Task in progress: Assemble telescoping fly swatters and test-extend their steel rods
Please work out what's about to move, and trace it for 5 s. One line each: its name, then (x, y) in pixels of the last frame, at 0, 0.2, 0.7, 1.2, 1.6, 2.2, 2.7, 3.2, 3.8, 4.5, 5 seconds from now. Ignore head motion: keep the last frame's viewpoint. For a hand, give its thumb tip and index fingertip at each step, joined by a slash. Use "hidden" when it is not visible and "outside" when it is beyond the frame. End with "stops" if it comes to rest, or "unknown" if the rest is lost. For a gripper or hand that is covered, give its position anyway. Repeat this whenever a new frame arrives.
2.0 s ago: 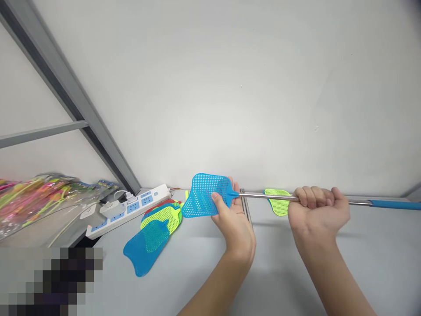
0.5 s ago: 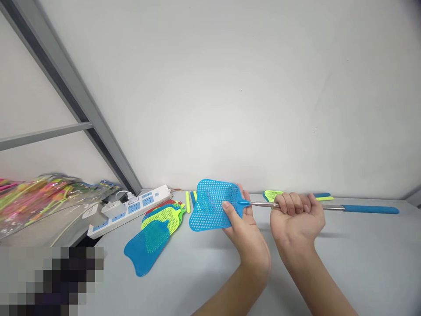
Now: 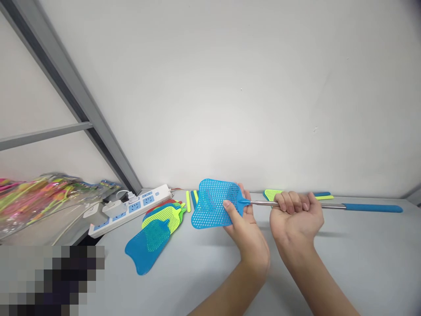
blue telescoping fly swatter: (272, 204) (268, 201) (243, 188) (244, 189) (259, 197) (254, 197) (253, 199) (254, 201) (251, 202) (246, 204) (248, 204)
left hand: (228, 201)/(225, 189) (226, 197)/(228, 186) (200, 186)/(217, 175) (202, 185)/(206, 176) (213, 198)/(218, 184) (210, 197)/(213, 181) (213, 198)/(211, 182) (217, 199)/(219, 183) (218, 201)/(215, 186) (216, 201)/(213, 187) (219, 203)/(216, 188)
right hand: (308, 193)/(308, 210) (300, 192)/(301, 207) (304, 185)/(310, 185) (325, 186)/(334, 196) (350, 190)/(358, 206) (347, 191)/(351, 206) (339, 191)/(342, 207) (335, 191)/(337, 207) (324, 193)/(324, 210) (310, 196)/(313, 211) (311, 196)/(313, 211)

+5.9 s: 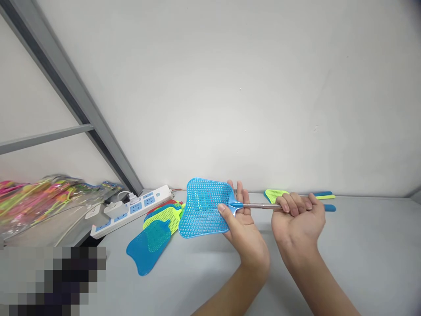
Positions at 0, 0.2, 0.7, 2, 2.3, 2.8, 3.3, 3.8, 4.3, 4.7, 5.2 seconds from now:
blue telescoping fly swatter: (249, 205) (248, 205) (249, 208) (237, 207) (246, 205) (241, 207) (244, 210) (246, 215) (248, 215) (238, 210) (233, 230)
left hand: (222, 204)/(224, 188) (224, 205)/(221, 189) (229, 207)/(226, 192) (196, 211)/(199, 200) (198, 210)/(201, 197) (203, 211)/(210, 204) (207, 213)/(211, 208) (216, 217)/(223, 211) (217, 217)/(224, 212) (209, 216)/(211, 208) (206, 225)/(207, 219)
right hand: (308, 194)/(310, 208) (309, 194)/(310, 209) (301, 196)/(303, 210) (275, 196)/(283, 206) (288, 189)/(292, 197) (290, 184)/(295, 190) (293, 187)/(299, 196) (298, 180)/(304, 191) (305, 177)/(309, 191) (293, 170)/(289, 180) (279, 217)/(268, 217)

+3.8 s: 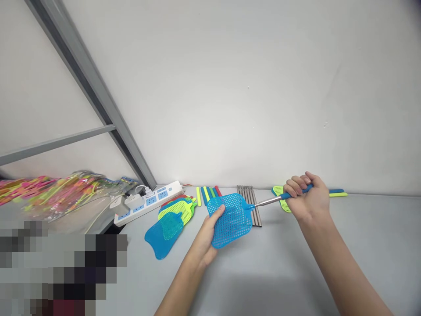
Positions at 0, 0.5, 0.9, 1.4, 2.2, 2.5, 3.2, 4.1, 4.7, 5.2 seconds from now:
blue telescoping fly swatter: (254, 206) (256, 206) (246, 201) (241, 221) (250, 233) (257, 237) (259, 235) (260, 238) (272, 219) (314, 212)
left hand: (225, 208)/(231, 203) (226, 208)/(232, 204) (219, 206)/(220, 201) (216, 216)/(216, 211) (223, 224)/(226, 226) (229, 228)/(234, 230) (230, 231)/(236, 231) (227, 230)/(233, 231) (233, 231)/(240, 236) (210, 222)/(213, 216)
right hand: (306, 174)/(311, 184) (313, 171)/(316, 184) (301, 163)/(296, 173) (286, 210)/(275, 210) (266, 230)/(261, 227) (259, 238)/(259, 236) (260, 233)/(260, 237) (280, 222)/(279, 241) (289, 217)/(284, 213) (322, 212)/(323, 211)

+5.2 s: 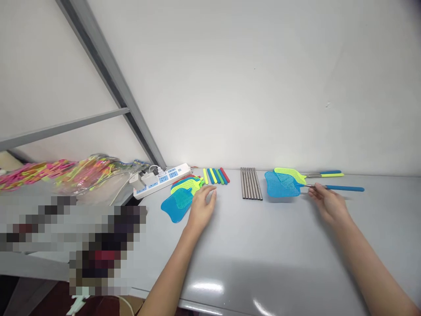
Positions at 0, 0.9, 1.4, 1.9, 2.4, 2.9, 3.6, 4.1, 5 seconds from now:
blue mesh swatter head: (178, 205) (172, 206) (172, 208) (171, 207) (208, 198) (229, 214) (230, 250) (233, 245) (235, 229)
telescoping steel rod: (259, 183) (259, 183) (259, 183) (259, 183) (259, 183) (257, 181) (268, 182) (282, 179) (281, 180)
left hand: (216, 192)/(218, 189) (196, 193)/(194, 187) (194, 191)/(195, 189) (195, 190)/(196, 190) (214, 190)/(216, 190) (226, 208)/(229, 207) (248, 224)/(250, 228) (255, 234)/(258, 224) (241, 238)/(237, 202)

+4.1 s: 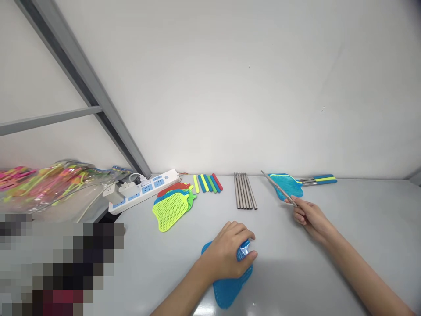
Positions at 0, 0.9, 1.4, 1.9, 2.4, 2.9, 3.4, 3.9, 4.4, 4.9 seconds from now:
blue mesh swatter head: (229, 274) (230, 250) (233, 251) (236, 252) (231, 244) (233, 248) (233, 247) (239, 244) (239, 249) (240, 255)
telescoping steel rod: (282, 191) (279, 193) (287, 204) (320, 221) (329, 235) (312, 221) (290, 213) (281, 216) (288, 216) (288, 220)
left hand: (254, 257)/(257, 244) (237, 261)/(232, 216) (245, 271)/(237, 219) (250, 276)/(240, 221) (241, 260)/(239, 217) (248, 266)/(246, 219) (248, 265)/(246, 222) (250, 262)/(250, 217) (248, 268)/(251, 221) (247, 271)/(257, 230)
right hand: (293, 198)/(286, 204) (302, 197)/(300, 199) (312, 193)/(315, 205) (322, 191)/(322, 206) (315, 200)/(326, 205) (313, 204)/(317, 196) (304, 203)/(301, 206) (297, 200)/(293, 208) (305, 198)/(296, 210) (305, 199)/(297, 213)

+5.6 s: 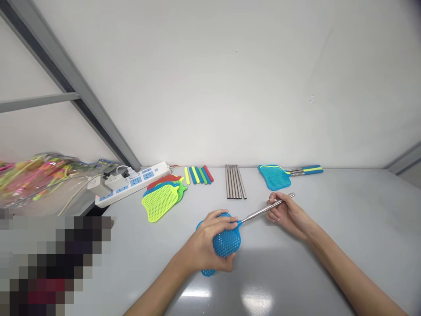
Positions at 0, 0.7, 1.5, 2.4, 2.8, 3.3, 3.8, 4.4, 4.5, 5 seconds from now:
blue mesh swatter head: (221, 242) (228, 206) (217, 226) (217, 231) (217, 229) (229, 240) (229, 242) (228, 239) (227, 239) (226, 235)
telescoping steel rod: (268, 208) (278, 196) (271, 208) (270, 212) (271, 211) (279, 213) (278, 218) (277, 218) (277, 218) (274, 210)
left hand: (229, 255)/(239, 226) (211, 205)/(209, 191) (220, 211)/(223, 208) (221, 214)/(224, 215) (219, 212)/(223, 212) (229, 220)/(230, 218) (230, 222)/(231, 222) (229, 220)/(231, 220) (228, 220)/(230, 220) (226, 217)/(228, 217)
right hand: (278, 191)/(273, 202) (296, 186)/(292, 194) (275, 195)/(269, 209) (271, 203)/(272, 223) (271, 201)/(272, 221) (282, 194)/(293, 207) (284, 201)/(292, 215) (282, 201)/(291, 216) (283, 201)/(292, 215) (294, 191)/(300, 199)

